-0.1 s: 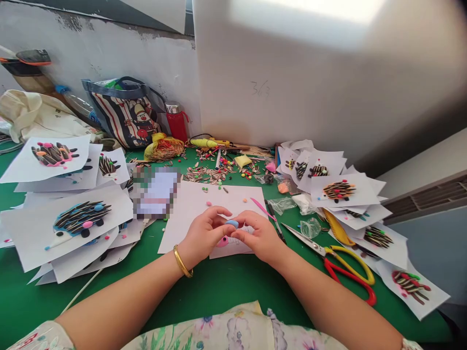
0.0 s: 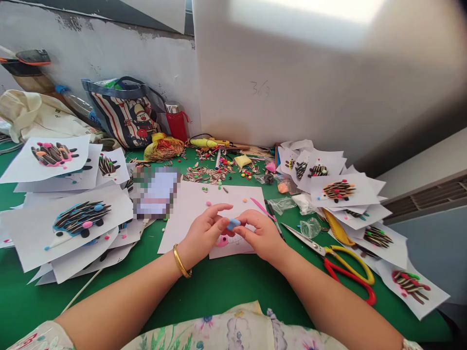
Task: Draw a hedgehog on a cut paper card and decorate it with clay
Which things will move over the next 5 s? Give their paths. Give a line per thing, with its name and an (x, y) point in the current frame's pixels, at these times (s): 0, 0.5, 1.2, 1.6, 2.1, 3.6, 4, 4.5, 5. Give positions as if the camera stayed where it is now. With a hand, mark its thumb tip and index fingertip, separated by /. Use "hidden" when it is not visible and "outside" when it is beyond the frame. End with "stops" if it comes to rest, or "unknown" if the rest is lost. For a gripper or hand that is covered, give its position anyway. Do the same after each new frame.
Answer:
left hand: (233, 220)/(232, 211) (234, 223)/(235, 222) (233, 225)/(236, 211) (233, 225)/(236, 213) (236, 230)/(238, 214) (232, 225)/(237, 219) (232, 224)/(236, 218) (232, 222)/(236, 220) (232, 224)/(234, 223)
right hand: (233, 228)/(232, 230) (230, 232)/(225, 220) (237, 226)/(229, 225) (235, 227)/(228, 226) (236, 228)/(231, 229) (234, 230)/(234, 234) (236, 227)/(234, 228) (234, 230)/(230, 223) (234, 229)/(232, 231)

